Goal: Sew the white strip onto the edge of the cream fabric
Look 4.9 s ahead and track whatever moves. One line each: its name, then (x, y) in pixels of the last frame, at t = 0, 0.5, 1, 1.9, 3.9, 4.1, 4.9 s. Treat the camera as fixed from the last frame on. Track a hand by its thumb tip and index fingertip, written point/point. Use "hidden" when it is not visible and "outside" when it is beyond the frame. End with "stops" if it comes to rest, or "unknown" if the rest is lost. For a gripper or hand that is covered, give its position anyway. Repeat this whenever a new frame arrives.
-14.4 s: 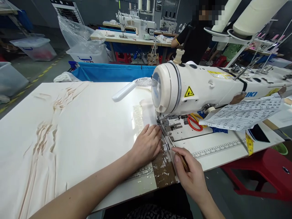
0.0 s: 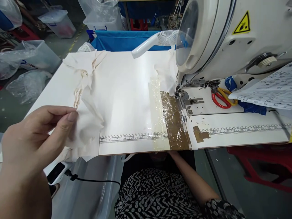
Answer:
wooden-handled awl: hidden hidden (171, 158) (244, 183) hidden hidden (230, 170)
sheer cream fabric piece: hidden (142, 146) (145, 145) (163, 137) (185, 127) (185, 124) (187, 119)

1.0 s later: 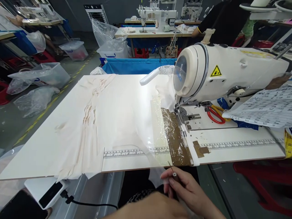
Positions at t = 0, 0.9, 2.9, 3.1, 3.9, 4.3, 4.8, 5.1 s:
wooden-handled awl: (174, 174) (248, 202) hidden hidden (231, 187) (218, 172) (205, 169) (206, 171)
sheer cream fabric piece: (148, 159) (166, 152) (186, 142) (186, 139) (188, 134) (187, 132) (184, 137) (184, 139)
left hand: outside (156, 135)/(155, 119) (180, 128)/(181, 120) (180, 129)/(181, 121) (181, 129)/(181, 120) (180, 127)/(180, 119) (175, 125)/(178, 118) (176, 124)/(178, 116)
right hand: (169, 178)/(162, 181) (229, 198)/(220, 196) unknown

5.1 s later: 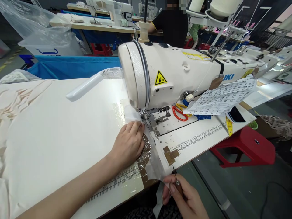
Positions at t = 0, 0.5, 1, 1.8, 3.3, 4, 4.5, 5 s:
wooden-handled awl: (177, 183) (173, 182) (168, 170) (153, 214) (151, 132) (170, 181) (172, 180) (173, 179)
sheer cream fabric piece: (153, 152) (151, 154) (150, 150) (142, 133) (146, 142) (154, 164) (161, 165) (163, 169)
left hand: (142, 136)/(144, 125) (143, 137)/(146, 127) (144, 139)/(147, 128) (141, 124)/(144, 124) (142, 124)/(142, 124) (142, 131)/(147, 129) (139, 137)/(148, 128) (140, 136)/(148, 126)
right hand: (171, 181)/(163, 183) (167, 178)/(158, 181) (160, 170)/(152, 169) outside/(132, 205) (156, 140)/(151, 135) (173, 185)/(162, 176) unknown

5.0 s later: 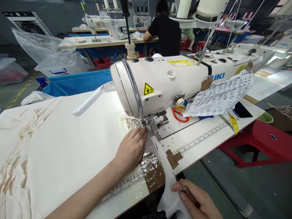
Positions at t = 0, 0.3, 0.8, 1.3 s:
wooden-handled awl: (177, 183) (178, 182) (178, 172) (171, 162)
sheer cream fabric piece: (167, 173) (164, 179) (162, 173) (157, 170)

